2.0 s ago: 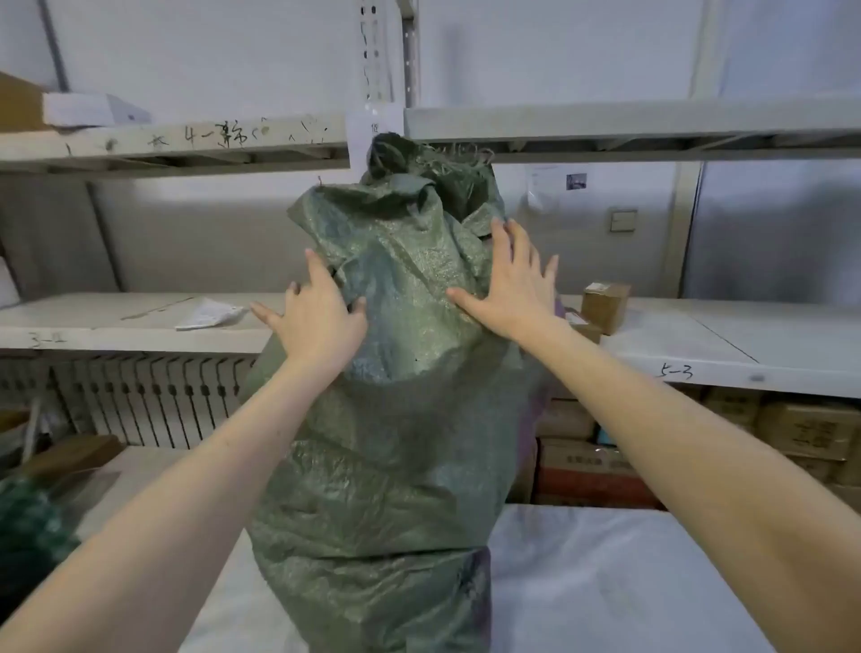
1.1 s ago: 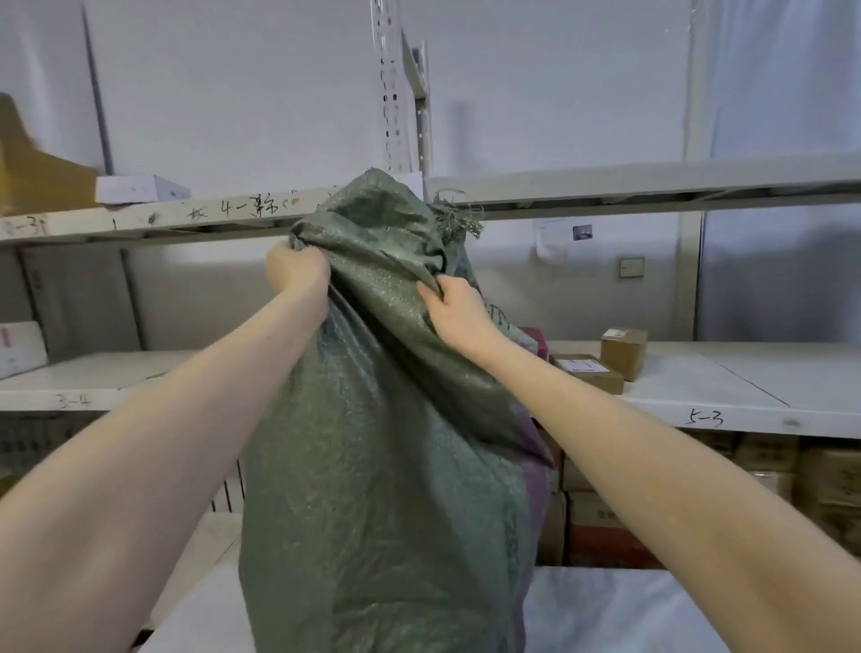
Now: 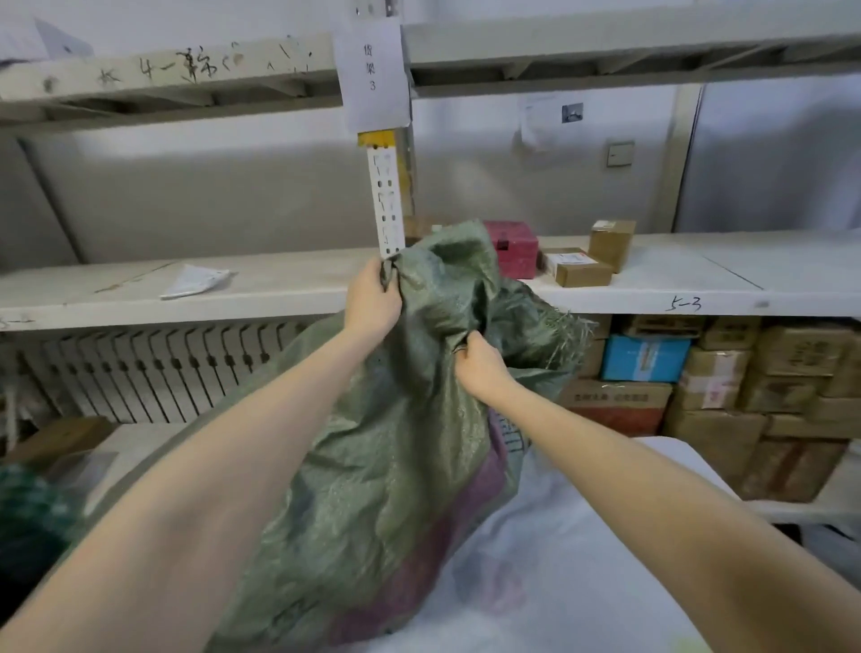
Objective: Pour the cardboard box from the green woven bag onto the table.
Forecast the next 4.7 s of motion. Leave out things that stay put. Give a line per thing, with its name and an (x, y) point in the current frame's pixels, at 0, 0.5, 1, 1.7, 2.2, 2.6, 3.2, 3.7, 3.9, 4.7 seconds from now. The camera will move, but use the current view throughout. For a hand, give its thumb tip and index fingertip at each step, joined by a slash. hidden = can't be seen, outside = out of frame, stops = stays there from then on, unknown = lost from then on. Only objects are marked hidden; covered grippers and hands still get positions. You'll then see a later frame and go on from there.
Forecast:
green woven bag: (370, 451) (336, 490) (350, 499) (393, 487) (382, 497) (348, 496) (330, 492) (277, 430) (311, 398) (363, 387)
left hand: (392, 271)/(392, 274) (485, 423)/(484, 405) (474, 437)/(462, 387) (354, 430)/(298, 408) (261, 472)/(240, 525) (249, 497)/(237, 545) (227, 527)/(224, 535) (207, 444)/(207, 440) (245, 398)/(233, 414) (274, 381)/(258, 406)
right hand: (462, 351)/(462, 354) (524, 431)/(540, 379) (526, 493)/(520, 493) (413, 418)/(395, 384) (328, 385)/(332, 370) (271, 391)/(297, 382) (270, 372)/(272, 381) (302, 303)/(283, 309) (357, 286)/(340, 291) (411, 283)/(394, 295)

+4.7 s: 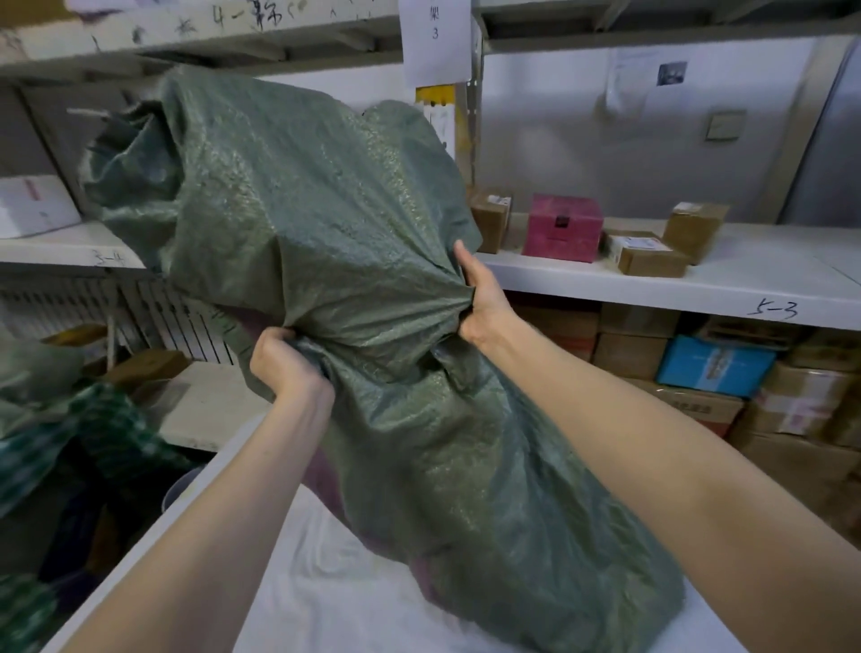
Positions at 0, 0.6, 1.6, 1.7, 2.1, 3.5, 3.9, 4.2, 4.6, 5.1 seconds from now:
green woven bag: (383, 350) (493, 360) (522, 347) (517, 331) (507, 314) (517, 308) (531, 303) (531, 250) (536, 279) (541, 285)
left hand: (298, 333)/(279, 355) (384, 287)/(394, 285) (355, 183)/(360, 182) (340, 174)/(340, 176) (331, 154)/(330, 167) (436, 140)/(455, 97) (445, 22)/(441, 8) outside (526, 73)/(542, 89) (502, 194)/(443, 54)
right hand: (446, 247)/(426, 259) (567, 303)/(588, 302) (633, 174)/(665, 163) (603, 147)/(661, 128) (573, 164)/(569, 139) (666, 58)/(634, 81) (647, 49)/(643, 52) outside (522, 134)/(601, 41) (645, 84)/(648, 48)

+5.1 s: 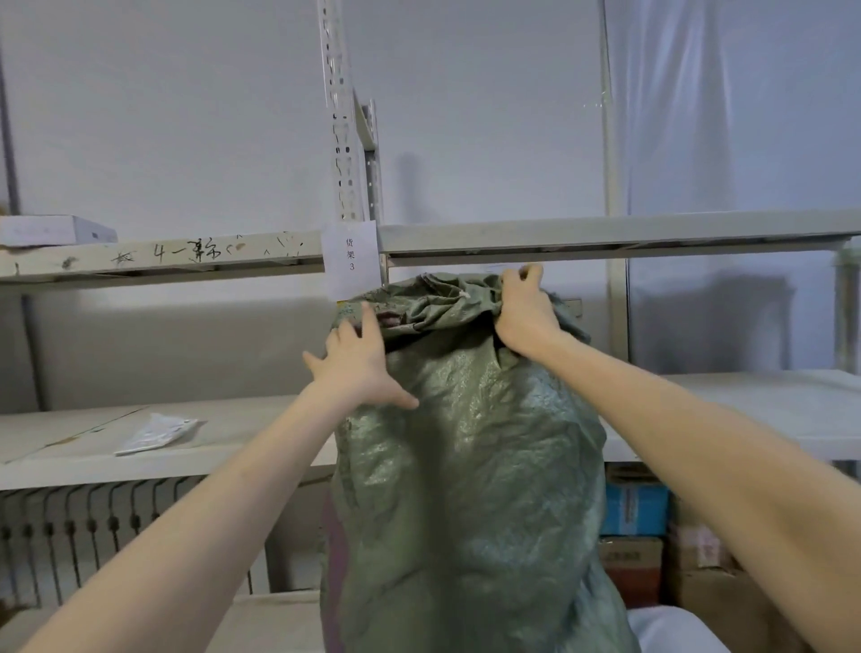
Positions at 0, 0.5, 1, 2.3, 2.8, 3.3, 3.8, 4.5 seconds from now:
green woven bag: (464, 471) (458, 480) (468, 490) (433, 477) (401, 452) (351, 455) (345, 548) (416, 521)
left hand: (421, 398)/(363, 299) (466, 352)/(424, 300) (444, 351)/(423, 361) (356, 377)/(261, 344) (270, 320)/(272, 319) (310, 284)/(318, 282) (335, 373)/(312, 335) (453, 348)/(428, 360)
right hand: (508, 314)/(504, 293) (483, 326)/(463, 328) (474, 341)/(525, 308) (440, 317)/(433, 305) (404, 298)/(391, 288) (419, 291)/(391, 297) (417, 349)/(438, 330) (496, 330)/(507, 317)

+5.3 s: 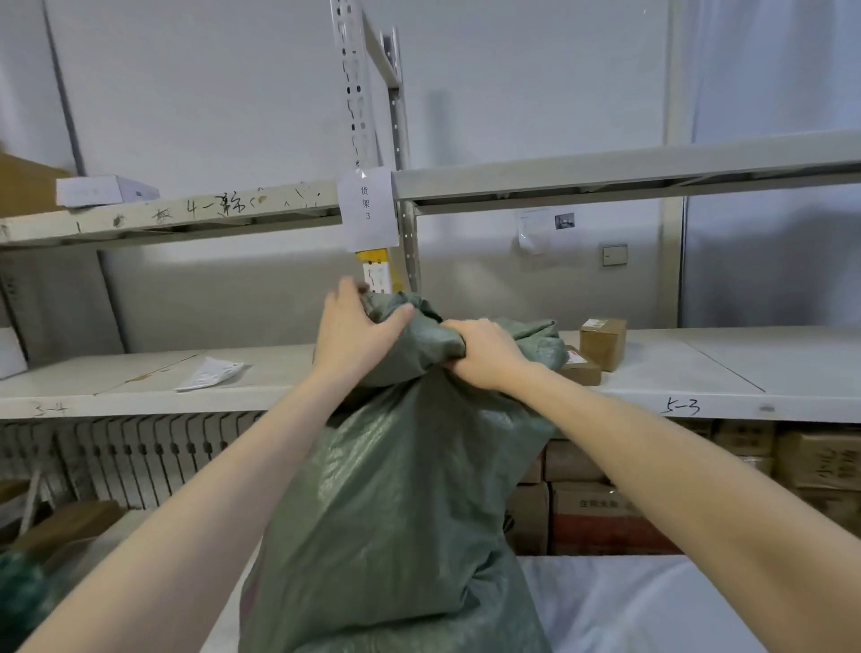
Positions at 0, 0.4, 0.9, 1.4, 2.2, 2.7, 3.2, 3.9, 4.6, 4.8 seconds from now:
green woven bag: (397, 485) (397, 459) (460, 458) (495, 494) (513, 506) (508, 507) (460, 443) (523, 509) (551, 521) (552, 521)
left hand: (410, 304)/(372, 290) (389, 420)/(301, 353) (444, 402)/(391, 379) (509, 382)/(449, 319) (535, 335)/(502, 344) (493, 478)/(416, 377) (465, 462)/(362, 430) (497, 496)/(451, 468) (514, 447)/(510, 404) (491, 421)/(492, 406)
right hand: (443, 356)/(430, 333) (438, 278)/(434, 266) (505, 256)/(483, 258) (548, 346)/(535, 336) (564, 410)/(585, 301) (544, 361)/(553, 350) (467, 318)/(445, 289) (501, 396)/(485, 370) (546, 455)/(535, 424) (575, 449)/(587, 349)

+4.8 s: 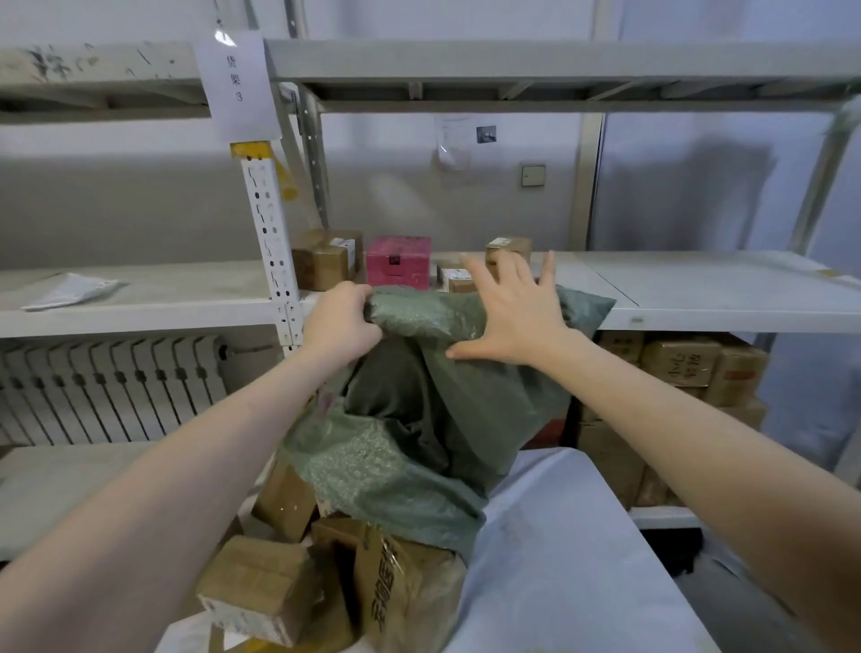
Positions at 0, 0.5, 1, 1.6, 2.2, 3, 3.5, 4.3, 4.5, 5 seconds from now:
green woven bag: (424, 417) (436, 409) (440, 410) (410, 377) (435, 369) (551, 391) (504, 377) (466, 409) (468, 422) (476, 435)
left hand: (371, 327)/(374, 313) (390, 379)/(384, 331) (430, 396)/(383, 325) (371, 274)/(347, 246) (390, 266)/(376, 257) (487, 357)/(453, 350) (383, 272)/(389, 248) (362, 315)/(300, 276) (442, 334)/(419, 242) (464, 342)/(443, 341)
right hand: (448, 350)/(467, 253) (488, 369)/(520, 293) (518, 371)/(525, 332) (519, 214)/(503, 185) (530, 198)/(515, 179) (582, 300)/(565, 283) (547, 264)/(553, 214) (495, 315)/(498, 300) (486, 314)/(495, 312) (496, 310)/(497, 271)

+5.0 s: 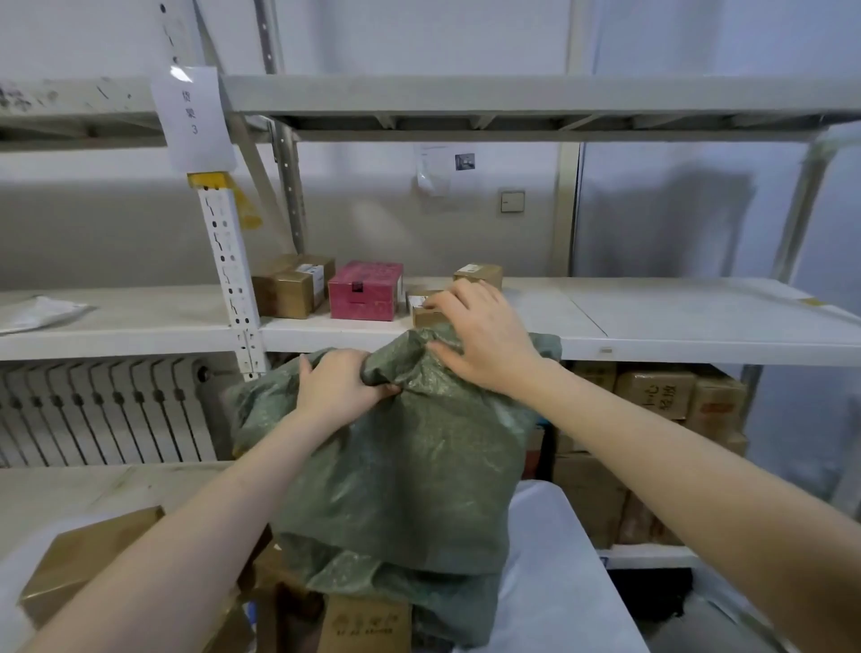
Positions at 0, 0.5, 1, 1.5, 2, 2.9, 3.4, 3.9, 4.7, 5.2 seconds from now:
green woven bag: (404, 478) (404, 485) (400, 480) (397, 483) (398, 484) (364, 427) (370, 421) (383, 425) (413, 473) (424, 464)
left hand: (400, 378)/(380, 376) (406, 401)/(391, 408) (397, 410)/(386, 385) (398, 410)/(375, 404) (353, 444)/(329, 411) (318, 326)/(299, 313) (332, 304)/(310, 293) (360, 304)/(335, 297) (394, 376)/(348, 384) (418, 396)/(370, 326)
right hand: (426, 346)/(429, 306) (427, 421)/(420, 375) (408, 410)/(429, 392) (441, 397)/(452, 348) (404, 392)/(436, 381) (399, 305)/(409, 305) (412, 273)/(395, 252) (428, 266)/(432, 266) (439, 382)/(450, 360) (463, 400)/(450, 390)

